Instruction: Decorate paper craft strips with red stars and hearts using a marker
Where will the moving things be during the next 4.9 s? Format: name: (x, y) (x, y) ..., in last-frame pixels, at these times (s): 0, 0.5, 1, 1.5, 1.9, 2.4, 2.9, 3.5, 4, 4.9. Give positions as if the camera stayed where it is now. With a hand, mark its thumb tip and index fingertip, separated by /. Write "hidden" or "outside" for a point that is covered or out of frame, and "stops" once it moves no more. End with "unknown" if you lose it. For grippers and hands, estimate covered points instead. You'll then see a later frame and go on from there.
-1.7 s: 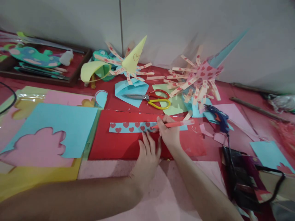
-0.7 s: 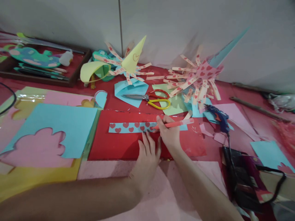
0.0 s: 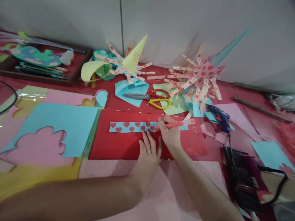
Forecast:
red marker pen: (173, 125) (173, 125) (181, 126) (182, 124) (182, 122) (184, 122) (183, 123) (181, 123) (178, 124) (177, 120)
left hand: (158, 154)/(157, 138) (159, 155)/(159, 138) (157, 154)/(159, 137) (156, 153)/(159, 137) (168, 150)/(161, 141) (153, 114)/(149, 119) (152, 116)/(152, 119) (147, 121)/(153, 112) (147, 120)/(153, 111) (146, 120)/(153, 116)
right hand: (160, 118)/(165, 127) (160, 117)/(165, 126) (169, 114)/(169, 126) (171, 114)/(173, 124) (169, 114)/(173, 123) (171, 114)/(174, 124) (170, 113)/(172, 124) (166, 112)/(169, 124) (165, 113)/(165, 124) (161, 114)/(167, 119)

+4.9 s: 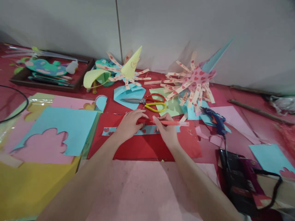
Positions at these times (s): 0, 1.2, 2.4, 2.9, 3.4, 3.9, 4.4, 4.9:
right hand: (154, 117)/(160, 122) (154, 118)/(161, 127) (150, 120)/(158, 128) (152, 119)/(160, 129) stops

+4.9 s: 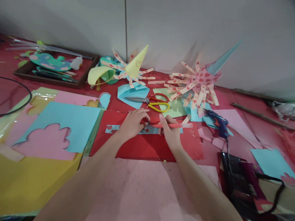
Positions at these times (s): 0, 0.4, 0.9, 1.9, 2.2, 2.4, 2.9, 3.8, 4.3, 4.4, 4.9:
left hand: (145, 123)/(149, 123) (145, 123)/(148, 123) (146, 123)/(149, 123) (145, 123)/(149, 123) (145, 123)/(149, 123) (145, 123)/(149, 123) (145, 122)/(149, 122) (145, 122)/(149, 122) (145, 122)/(149, 122) (145, 123)/(149, 123) (149, 119)/(148, 122)
right hand: (160, 116)/(165, 128) (157, 117)/(164, 128) (160, 116)/(165, 127) (159, 117)/(164, 128) (160, 118)/(165, 128) (161, 117)/(167, 127) (161, 117)/(166, 128) (161, 118)/(166, 128) (160, 118)/(165, 128) (161, 117)/(166, 128) (166, 116)/(167, 127)

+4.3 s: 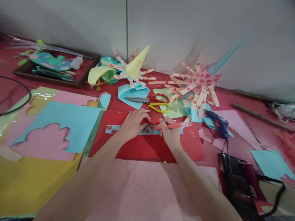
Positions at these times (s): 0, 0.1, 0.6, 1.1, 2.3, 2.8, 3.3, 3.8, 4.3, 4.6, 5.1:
red marker pen: (172, 126) (174, 125) (177, 126) (179, 129) (176, 125) (174, 127) (171, 128) (171, 127) stops
right hand: (161, 118)/(166, 129) (162, 118)/(167, 128) (167, 116)/(168, 127) (168, 117)/(171, 130) (165, 116)/(168, 127) (163, 117)/(166, 129) (159, 119)/(165, 129) (159, 117)/(164, 128) (159, 119)/(165, 128) stops

